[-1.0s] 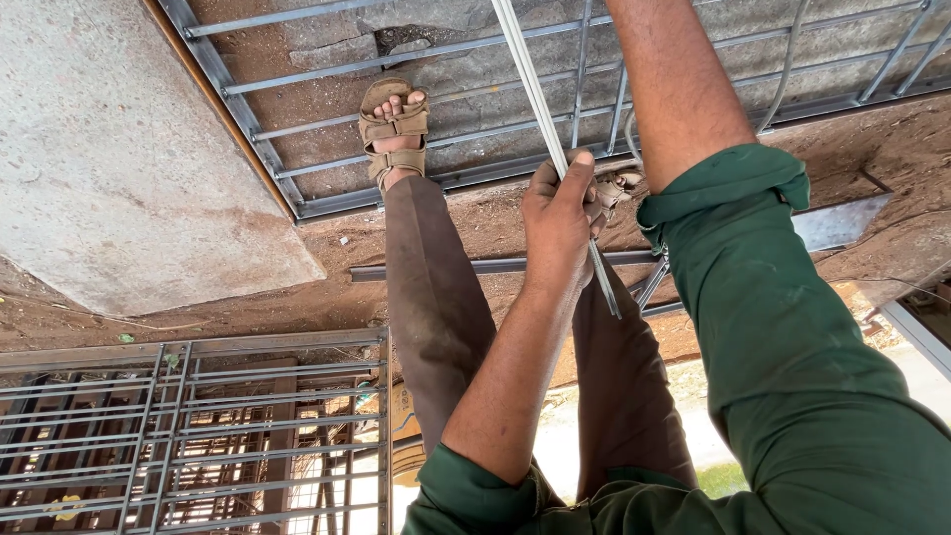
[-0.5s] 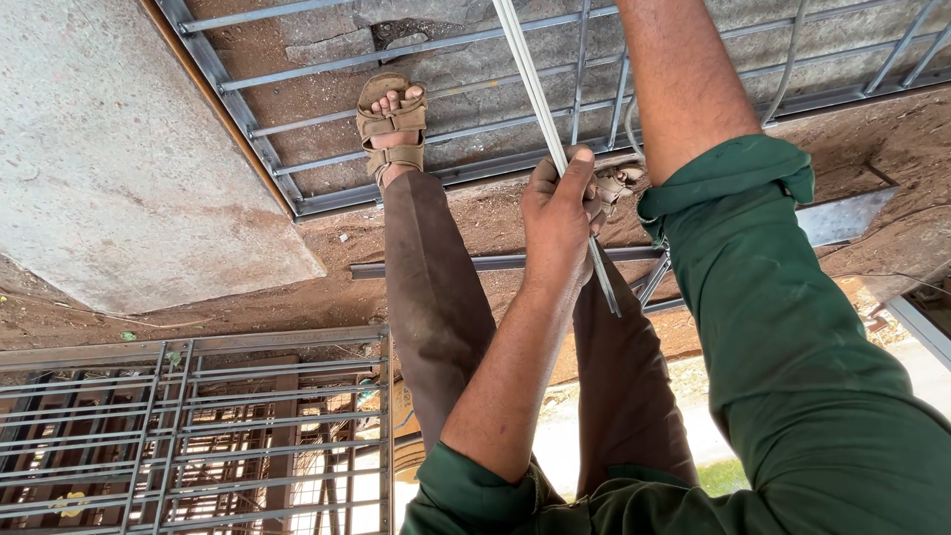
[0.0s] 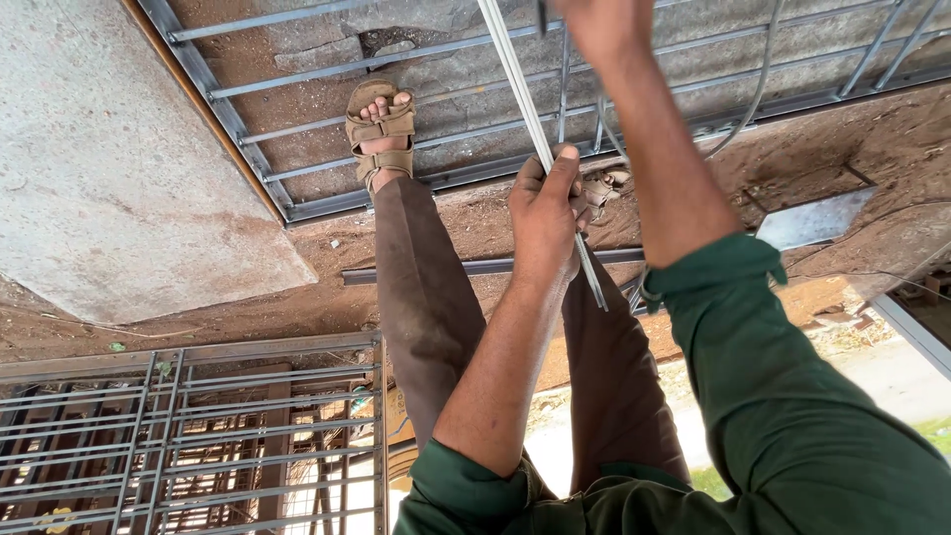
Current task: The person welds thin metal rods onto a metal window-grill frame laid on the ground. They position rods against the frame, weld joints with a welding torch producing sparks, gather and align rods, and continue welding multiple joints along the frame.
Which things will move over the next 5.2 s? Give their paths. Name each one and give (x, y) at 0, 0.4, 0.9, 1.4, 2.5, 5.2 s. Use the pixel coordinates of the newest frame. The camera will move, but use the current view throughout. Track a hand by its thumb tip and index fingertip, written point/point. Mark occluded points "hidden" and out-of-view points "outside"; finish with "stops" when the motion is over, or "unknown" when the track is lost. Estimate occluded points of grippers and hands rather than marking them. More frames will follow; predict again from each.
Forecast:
right hand: outside (519, 45)/outside (517, 21)/(549, 8) (514, 29)/(540, 8) (516, 29)/(541, 17) unknown

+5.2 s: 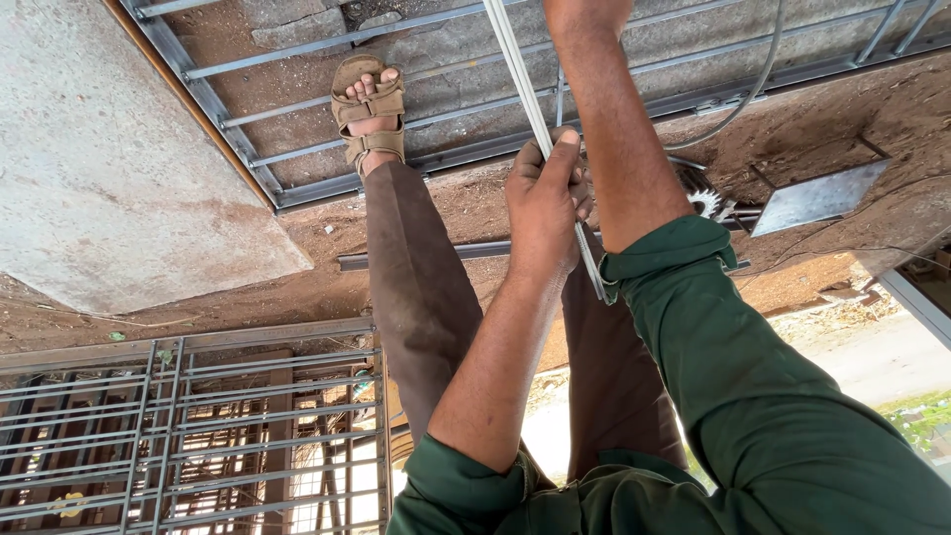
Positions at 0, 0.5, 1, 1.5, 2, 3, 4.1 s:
black welding electrode holder with cable: hidden hidden (538, 5) (508, 88) (502, 80) stops

